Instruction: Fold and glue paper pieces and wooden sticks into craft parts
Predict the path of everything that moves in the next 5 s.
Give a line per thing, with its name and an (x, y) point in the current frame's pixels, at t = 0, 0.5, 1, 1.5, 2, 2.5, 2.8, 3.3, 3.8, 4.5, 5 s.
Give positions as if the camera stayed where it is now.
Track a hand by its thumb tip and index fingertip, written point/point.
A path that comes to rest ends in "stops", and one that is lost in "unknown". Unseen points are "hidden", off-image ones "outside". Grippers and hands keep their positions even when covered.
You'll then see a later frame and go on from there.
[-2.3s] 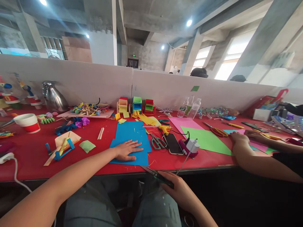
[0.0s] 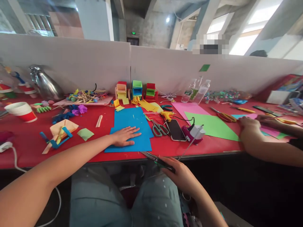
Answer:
black and green utility knife: (159, 161) (159, 161) (160, 159) (159, 159) (158, 161) (160, 161) (158, 161) (155, 161) (151, 160) (147, 160) (143, 160)
right hand: (165, 168)/(158, 156) (163, 167)/(157, 156) (165, 164)/(159, 154) (164, 165)/(158, 154) (163, 167)/(157, 156) (163, 166)/(159, 155) (161, 166)/(156, 155) (159, 166)/(154, 155) (157, 166)/(152, 155) (152, 166)/(147, 155) (149, 165)/(144, 154)

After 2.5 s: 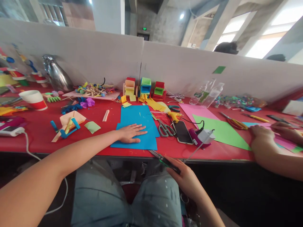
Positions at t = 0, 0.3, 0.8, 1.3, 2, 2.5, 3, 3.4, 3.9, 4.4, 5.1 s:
black and green utility knife: (165, 161) (163, 161) (160, 161) (156, 160) (152, 160) (148, 159) (147, 159) (145, 158) (144, 158) (143, 158) (148, 158)
right hand: (168, 167)/(164, 156) (166, 167)/(161, 155) (164, 167)/(159, 155) (162, 167)/(157, 155) (157, 166)/(152, 154) (154, 165)/(149, 153) (152, 165)/(147, 153) (150, 164)/(146, 153) (149, 164)/(144, 152) (149, 164)/(143, 153) (153, 165)/(148, 153)

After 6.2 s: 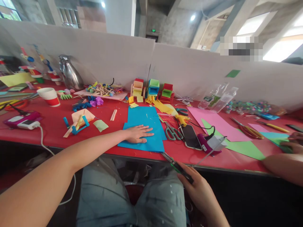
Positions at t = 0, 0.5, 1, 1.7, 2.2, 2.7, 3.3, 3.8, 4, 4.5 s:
black and green utility knife: (177, 166) (153, 162) (146, 159) (144, 159) (148, 160) (161, 165) (175, 168) (175, 166) (162, 164) (146, 161)
right hand: (179, 173)/(176, 161) (159, 169)/(155, 158) (151, 167)/(147, 154) (150, 166)/(145, 154) (153, 167)/(149, 156) (166, 173)/(162, 161) (180, 178)/(177, 165) (178, 173)/(175, 162) (166, 169)/(164, 158) (152, 168)/(148, 156)

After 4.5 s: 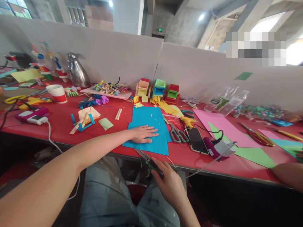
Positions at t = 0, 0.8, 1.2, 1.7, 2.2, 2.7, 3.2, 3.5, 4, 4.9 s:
black and green utility knife: (151, 163) (145, 161) (145, 160) (143, 158) (141, 158) (138, 159) (147, 163) (172, 170) (163, 165) (139, 159)
right hand: (156, 170)/(153, 158) (151, 168)/(147, 155) (150, 167)/(145, 155) (148, 166)/(144, 155) (146, 165)/(142, 154) (145, 168)/(140, 156) (154, 172)/(149, 159) (176, 180)/(173, 166) (168, 173)/(165, 161) (144, 167)/(140, 155)

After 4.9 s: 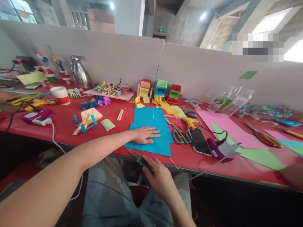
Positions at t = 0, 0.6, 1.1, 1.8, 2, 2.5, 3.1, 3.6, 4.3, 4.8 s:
black and green utility knife: (141, 160) (186, 135) hidden hidden hidden hidden (187, 128) stops
large blue paper sheet: (151, 125) (151, 125) (152, 125) (160, 112) (158, 112) (163, 111) (148, 114) (151, 111) (149, 113) (147, 112)
right hand: (146, 168)/(142, 156) (184, 142)/(184, 134) (163, 134)/(163, 126) (174, 113)/(173, 115) (175, 113)/(172, 115) (181, 110)/(176, 108) (156, 122)/(152, 119) (164, 114)/(168, 120) (164, 116)/(165, 113) (163, 116)/(163, 116)

